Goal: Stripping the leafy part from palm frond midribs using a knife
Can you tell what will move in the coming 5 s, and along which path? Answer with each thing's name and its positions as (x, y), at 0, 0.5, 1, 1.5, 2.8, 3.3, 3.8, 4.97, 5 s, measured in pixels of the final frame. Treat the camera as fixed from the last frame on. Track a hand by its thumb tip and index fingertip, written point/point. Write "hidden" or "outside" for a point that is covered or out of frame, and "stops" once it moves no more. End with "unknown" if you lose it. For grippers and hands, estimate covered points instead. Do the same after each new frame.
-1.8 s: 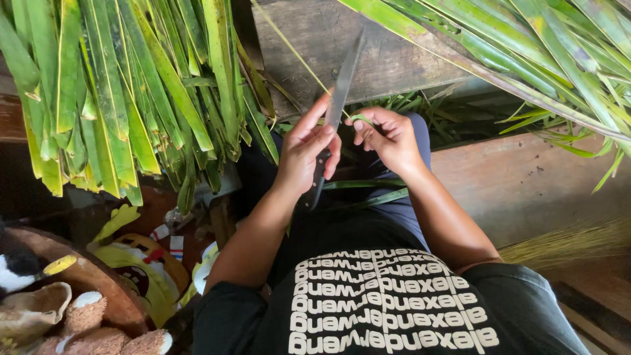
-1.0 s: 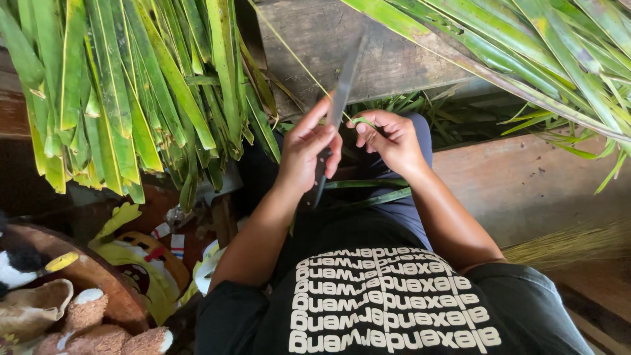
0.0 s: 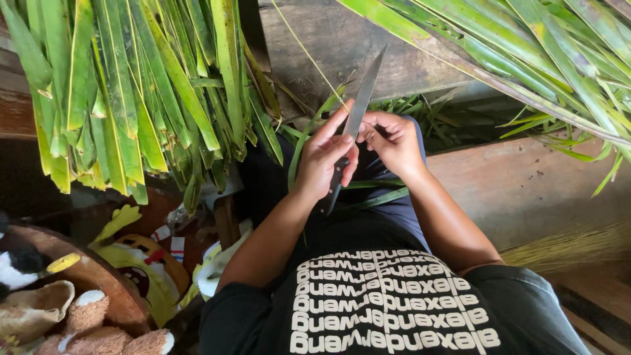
black-handled kitchen knife: (352, 126) (335, 117) (342, 119) (336, 115) (336, 114) (340, 117) (356, 120) (323, 107) (325, 106)
left hand: (350, 139)/(346, 102) (336, 127)/(329, 93) (341, 131)/(334, 98) (335, 124)/(328, 92) (336, 122)/(328, 84) (340, 126)/(330, 86) (356, 133)/(348, 93) (328, 120)/(311, 80) (327, 120)/(308, 79)
right hand: (358, 127)/(353, 123) (356, 132)/(351, 127) (358, 131)/(351, 125) (358, 128)/(353, 124) (365, 122)/(363, 118) (363, 122)/(362, 118) (363, 122)/(364, 116) (355, 118)/(356, 112) (356, 118)/(356, 112)

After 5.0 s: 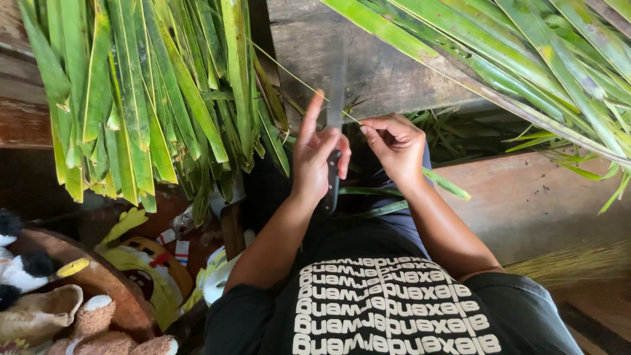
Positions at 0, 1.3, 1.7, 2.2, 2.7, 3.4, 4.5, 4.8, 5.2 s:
black-handled kitchen knife: (333, 118) (322, 119) (325, 114) (359, 136) (355, 135) (325, 120) (359, 138) (350, 135) (357, 137)
left hand: (335, 132)/(317, 91) (322, 127)/(296, 91) (324, 125)/(312, 90) (357, 147)/(352, 109) (351, 145)/(350, 112) (326, 130)/(321, 93) (356, 150)/(355, 111) (347, 146)/(346, 109) (351, 147)/(350, 110)
right hand: (363, 130)/(363, 124) (364, 131)/(363, 126) (358, 138)/(356, 135) (367, 125)/(361, 131) (366, 129)/(362, 140) (361, 136)/(355, 136) (366, 129)/(363, 137) stops

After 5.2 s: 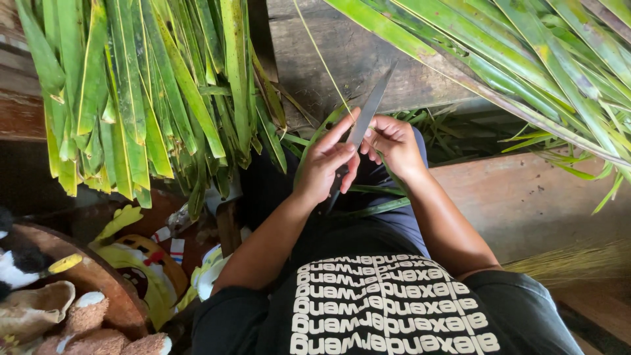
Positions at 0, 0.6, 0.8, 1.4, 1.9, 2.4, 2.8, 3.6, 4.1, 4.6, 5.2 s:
black-handled kitchen knife: (357, 135) (338, 122) (339, 118) (343, 121) (353, 125) (359, 128) (359, 132) (360, 131) (350, 126) (335, 121) (314, 111)
partly stripped palm leaflet midrib: (352, 117) (356, 132) (355, 133) (358, 128) (367, 129) (378, 139) (375, 136) (371, 134) (363, 128) (359, 128) (360, 122)
left hand: (350, 146)/(349, 108) (336, 132)/(331, 96) (338, 131)/(332, 95) (341, 132)/(336, 96) (352, 134)/(348, 98) (356, 138)/(352, 103) (358, 141)/(353, 106) (356, 142)/(354, 108) (348, 137)/(344, 102) (334, 127)/(325, 91) (314, 124)/(291, 84)
right hand: (365, 131)/(361, 136) (364, 137)/(360, 144) (364, 138)/(359, 145) (367, 136)/(361, 136) (372, 136)/(368, 133) (381, 144)/(376, 140) (378, 140)/(374, 136) (370, 130)/(366, 127) (365, 130)/(360, 125) (362, 130)/(358, 126) (362, 122)/(360, 121)

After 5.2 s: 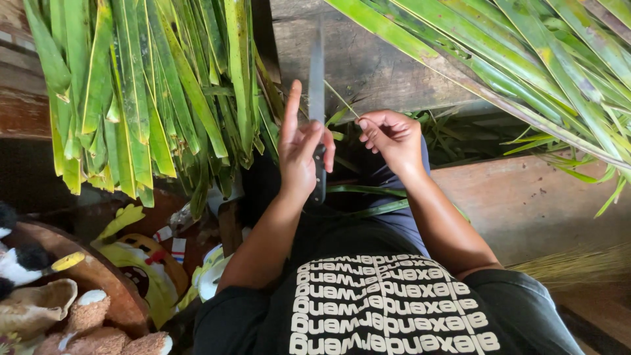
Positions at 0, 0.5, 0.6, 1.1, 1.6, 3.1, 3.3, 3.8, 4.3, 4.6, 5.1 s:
black-handled kitchen knife: (317, 111) (344, 123) (347, 125) (345, 122) (345, 121) (309, 109) (362, 134) (344, 125) (326, 120) (353, 133) (354, 129)
partly stripped palm leaflet midrib: (363, 122) (361, 126) (362, 126) (363, 124) (363, 127) (369, 127) (358, 120) (355, 124) (351, 120) (348, 113) (349, 110)
left hand: (317, 124)/(294, 84) (341, 134)/(333, 96) (346, 137)/(339, 98) (341, 132)/(332, 95) (341, 133)/(335, 95) (310, 117)/(273, 78) (358, 146)/(355, 109) (341, 136)/(335, 103) (326, 130)/(313, 93) (352, 143)/(346, 104) (352, 141)/(345, 100)

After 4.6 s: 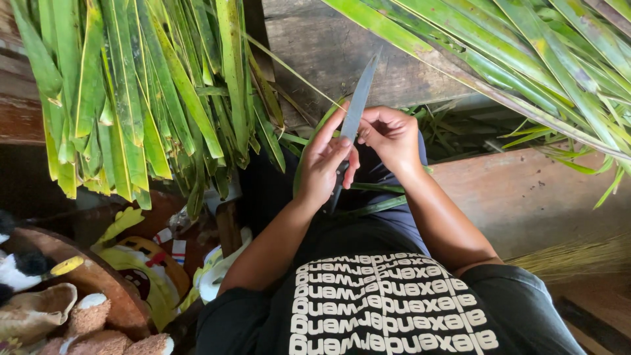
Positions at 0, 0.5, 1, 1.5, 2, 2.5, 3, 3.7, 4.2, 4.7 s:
black-handled kitchen knife: (349, 130) (350, 126) (299, 107) (329, 114) (351, 129) (343, 123) (348, 131) (343, 127) (326, 117) (342, 129)
left hand: (348, 140)/(342, 101) (348, 138)/(341, 97) (297, 116)/(277, 82) (328, 128)/(318, 90) (349, 142)/(344, 101) (338, 137)/(334, 102) (345, 141)/(341, 102) (341, 138)/(335, 100) (326, 129)/(316, 90) (340, 139)/(335, 102)
right hand: (356, 125)/(355, 120) (353, 118)/(354, 117) (358, 124)/(355, 123) (357, 127)/(353, 126) (361, 125)/(356, 129) (358, 127)/(351, 127) (355, 131)/(353, 130) (353, 131)/(351, 127) (355, 138)/(353, 134) (351, 131)/(353, 130)

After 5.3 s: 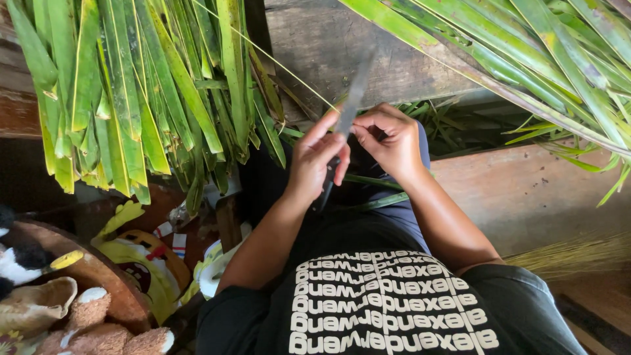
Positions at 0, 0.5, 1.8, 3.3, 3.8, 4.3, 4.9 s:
black-handled kitchen knife: (343, 126) (332, 117) (345, 125) (353, 125) (336, 110) (341, 122) (350, 129)
partly stripped palm leaflet midrib: (335, 109) (328, 96) (335, 104) (386, 112) (367, 113) (359, 108) (349, 104)
left hand: (340, 137)/(335, 103) (331, 128)/(326, 90) (343, 138)/(338, 98) (351, 140)/(348, 102) (333, 123)/(329, 91) (339, 133)/(337, 95) (345, 141)/(344, 105)
right hand: (353, 129)/(354, 126) (352, 131)/(345, 129) (355, 123)/(354, 117) (382, 115)/(388, 118) (378, 170)/(373, 174) (367, 126)/(362, 119) (361, 121)/(357, 121)

